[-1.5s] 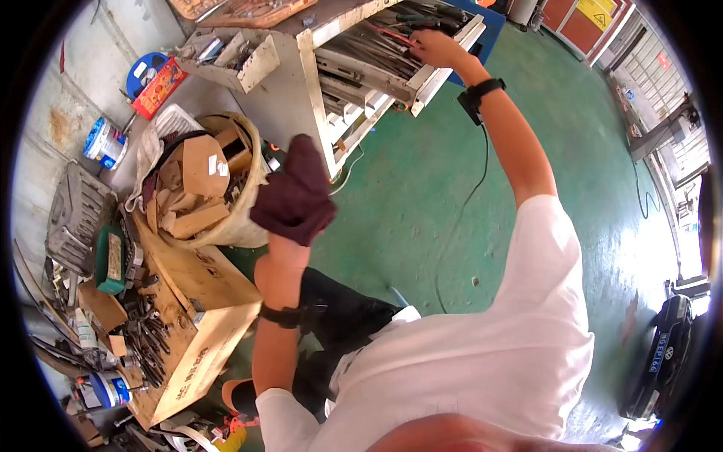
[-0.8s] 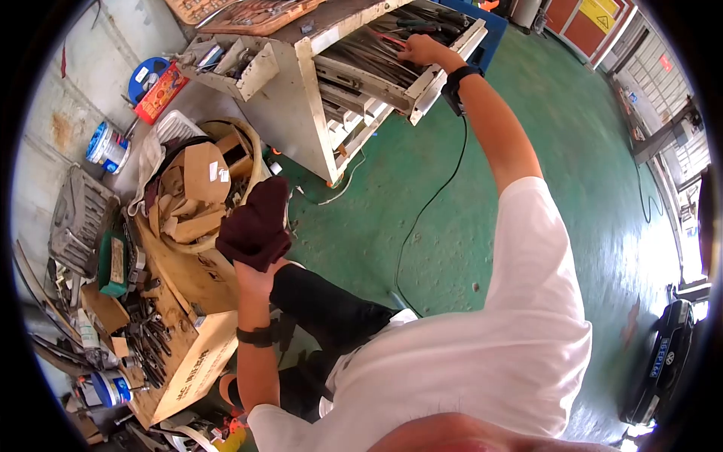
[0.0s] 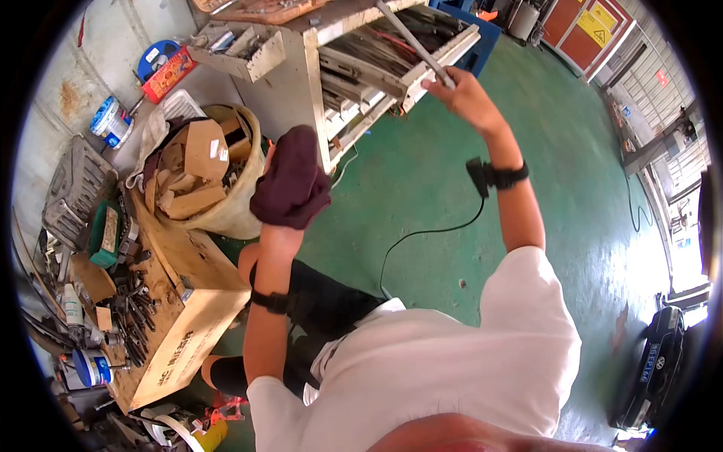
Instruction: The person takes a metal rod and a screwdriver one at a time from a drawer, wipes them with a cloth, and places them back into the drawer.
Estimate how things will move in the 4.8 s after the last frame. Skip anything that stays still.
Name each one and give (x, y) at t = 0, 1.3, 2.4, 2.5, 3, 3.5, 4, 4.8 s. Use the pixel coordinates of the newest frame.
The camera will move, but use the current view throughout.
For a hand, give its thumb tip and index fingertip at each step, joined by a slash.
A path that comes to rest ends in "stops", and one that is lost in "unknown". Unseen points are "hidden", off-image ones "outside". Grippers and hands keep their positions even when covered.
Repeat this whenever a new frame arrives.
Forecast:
maroon cloth: (293, 181) (359, 226) (340, 252) (336, 247) (313, 251) (324, 265) (293, 287) (322, 318)
silver metal rod: (416, 44) (343, 212) (316, 236) (315, 234) (318, 241) (329, 234) (336, 238) (334, 240)
left hand: (297, 186)/(289, 153) (351, 208)/(336, 179) (341, 252)/(332, 231) (339, 251)/(330, 231) (325, 263)/(316, 235) (331, 269)/(313, 251) (278, 280)/(283, 260) (330, 301)/(341, 297)
right hand: (425, 84)/(440, 91) (373, 261)/(381, 257) (349, 276)/(347, 267) (354, 275)/(348, 266) (312, 248)/(312, 228) (309, 211)/(334, 223) (344, 201)/(352, 224) (315, 210)/(342, 226)

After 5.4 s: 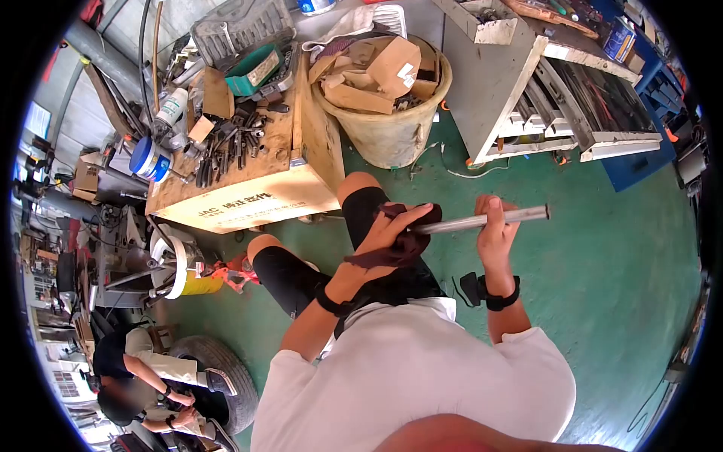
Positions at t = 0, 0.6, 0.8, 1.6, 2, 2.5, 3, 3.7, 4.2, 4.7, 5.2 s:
maroon cloth: (402, 241) (400, 260) (379, 238) (368, 169) (301, 152) (360, 191) (395, 237) (380, 225) (337, 213) (321, 210) (387, 212)
silver metal rod: (472, 223) (472, 231) (450, 213) (415, 193) (351, 163) (377, 193) (384, 194) (414, 226) (369, 201) (350, 202) (369, 207)
left hand: (418, 243)/(427, 209) (416, 259)/(425, 225) (392, 212)/(384, 195) (359, 149)/(348, 113) (285, 134)/(274, 108) (346, 159)/(331, 119) (414, 232)/(418, 208) (375, 237)/(393, 203) (319, 197)/(316, 172) (293, 200)/(303, 167) (397, 207)/(355, 160)
right hand: (490, 196)/(489, 224) (496, 197)/(493, 229) (490, 182)/(479, 212) (451, 210)/(429, 170) (444, 193)/(448, 167) (492, 189)/(466, 189) (437, 206)/(432, 193) (470, 192)/(476, 212) (458, 192)/(451, 212) (418, 204)/(408, 230) (433, 197)/(431, 216)

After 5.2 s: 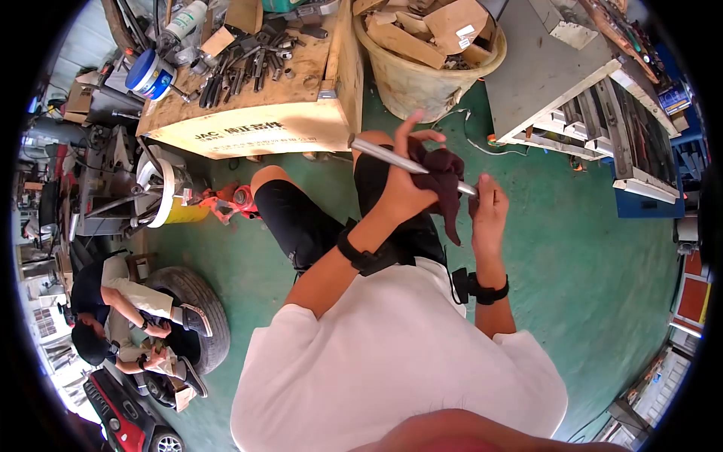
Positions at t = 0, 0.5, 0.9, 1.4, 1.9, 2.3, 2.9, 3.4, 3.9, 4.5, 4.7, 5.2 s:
maroon cloth: (441, 181) (401, 162) (424, 156) (440, 184) (435, 167) (396, 152) (441, 202) (409, 168) (387, 147) (350, 143) (363, 147) (344, 148)
silver metal rod: (416, 168) (387, 150) (391, 128) (428, 138) (485, 138) (490, 139) (499, 192) (470, 194) (454, 157) (407, 195) (400, 194) (401, 197)
left hand: (451, 178)/(418, 112) (408, 140)/(347, 80) (429, 154)/(403, 89) (443, 181)/(427, 98) (448, 186)/(431, 104) (373, 114)/(409, 101) (443, 219)/(459, 163) (419, 174)/(412, 144) (389, 147)/(355, 114) (323, 131)/(346, 115) (329, 140)/(358, 120) (326, 148)/(344, 107)
right hand: (485, 176)/(476, 195) (450, 169)/(443, 190) (447, 156)/(433, 177) (439, 152)/(445, 144) (469, 123)/(479, 136) (521, 123)/(498, 123) (515, 169)/(500, 185) (489, 185)/(476, 193) (507, 159)/(482, 166) (404, 229)/(405, 213) (399, 228)/(399, 217) (403, 235)/(404, 216)

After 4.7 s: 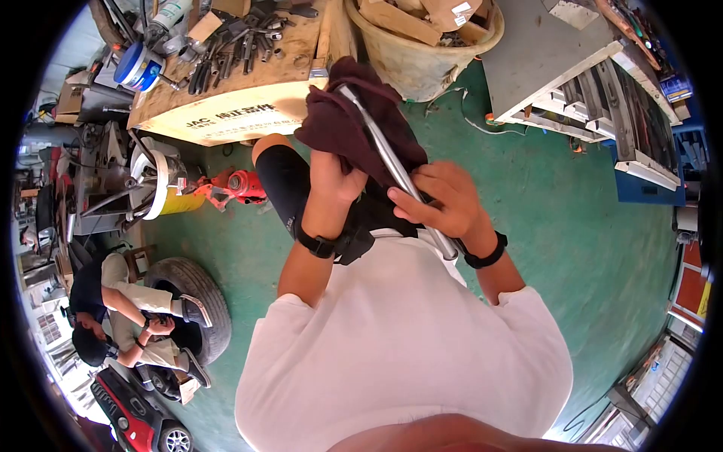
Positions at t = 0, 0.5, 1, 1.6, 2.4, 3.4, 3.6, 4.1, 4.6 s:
maroon cloth: (355, 122) (334, 123) (345, 139) (344, 127) (330, 176) (362, 160) (367, 165) (382, 155) (398, 201)
silver metal rod: (395, 169) (396, 173) (432, 136) (391, 175) (353, 187) (337, 138) (359, 137) (410, 128) (444, 153)
left hand: (319, 116)/(349, 94) (315, 123)/(333, 80) (281, 129)/(328, 92) (316, 102)/(346, 99) (328, 145)/(345, 127) (366, 138)/(361, 122) (372, 149)/(370, 140) (390, 159)/(386, 126) (400, 211)/(410, 177)
right hand: (396, 207)/(395, 194) (400, 214)/(400, 194) (479, 154)/(454, 141) (399, 184)/(379, 173) (381, 247)/(383, 239) (415, 134)/(391, 141) (417, 128)/(409, 119) (397, 136)/(407, 124) (428, 154)/(413, 143)

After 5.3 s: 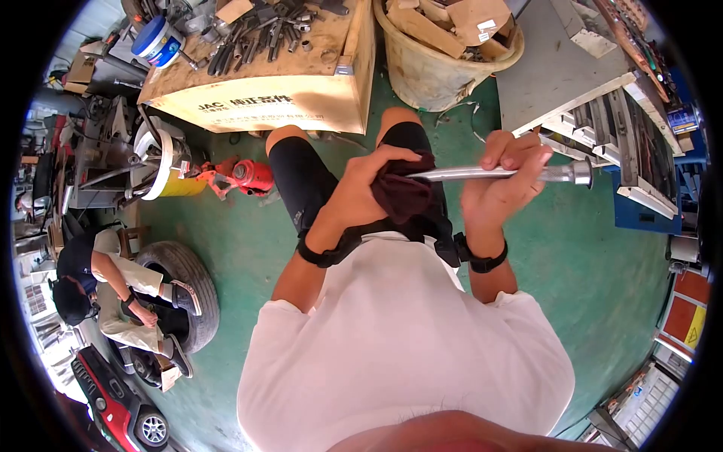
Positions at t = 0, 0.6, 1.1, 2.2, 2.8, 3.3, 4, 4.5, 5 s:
maroon cloth: (403, 190) (360, 161) (361, 144) (419, 167) (412, 207) (373, 175) (380, 140) (424, 189) (423, 168)
silver metal rod: (495, 173) (457, 173) (425, 163) (381, 131) (421, 157) (514, 180) (388, 144) (431, 173) (444, 166)
left hand: (418, 197)/(414, 156) (363, 139)/(360, 120) (341, 126)/(357, 106) (437, 167)/(414, 133) (418, 209)/(421, 180) (366, 154)/(380, 125) (398, 149)/(391, 110) (440, 194)/(441, 164) (433, 174)/(434, 154)
right hand: (546, 149)/(514, 171) (444, 186)/(460, 166) (427, 168)/(440, 158) (481, 154)/(445, 136) (416, 155)/(409, 167) (531, 194)/(514, 168) (455, 177)/(446, 166) (425, 168)/(435, 158) (450, 150)/(464, 156)

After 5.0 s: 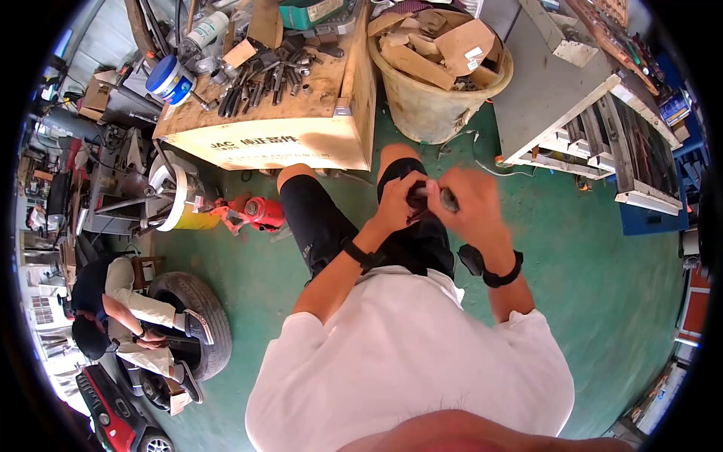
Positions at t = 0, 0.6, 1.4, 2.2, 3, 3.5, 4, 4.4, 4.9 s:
maroon cloth: (418, 200) (419, 209) (392, 234) (374, 210) (308, 219) (314, 219) (327, 189) (315, 187) (319, 179)
silver metal rod: (434, 197) (427, 201) (437, 204) (346, 191) (361, 243) (361, 239) (360, 197) (347, 190) (367, 172)
left hand: (427, 205)/(428, 186) (423, 207)/(427, 184) (402, 218)/(423, 202) (377, 192)/(357, 159) (278, 198)/(248, 150) (268, 176)/(263, 132) (284, 170)/(299, 139) (269, 162)/(287, 142) (271, 155)/(286, 131)
right hand: (433, 181)/(446, 186) (415, 186)/(430, 187) (465, 152)/(472, 167) (393, 227)/(401, 215) (405, 264)/(412, 261) (406, 267)/(376, 253) (398, 231)/(396, 194) (368, 227)/(370, 205) (397, 172)/(408, 172)

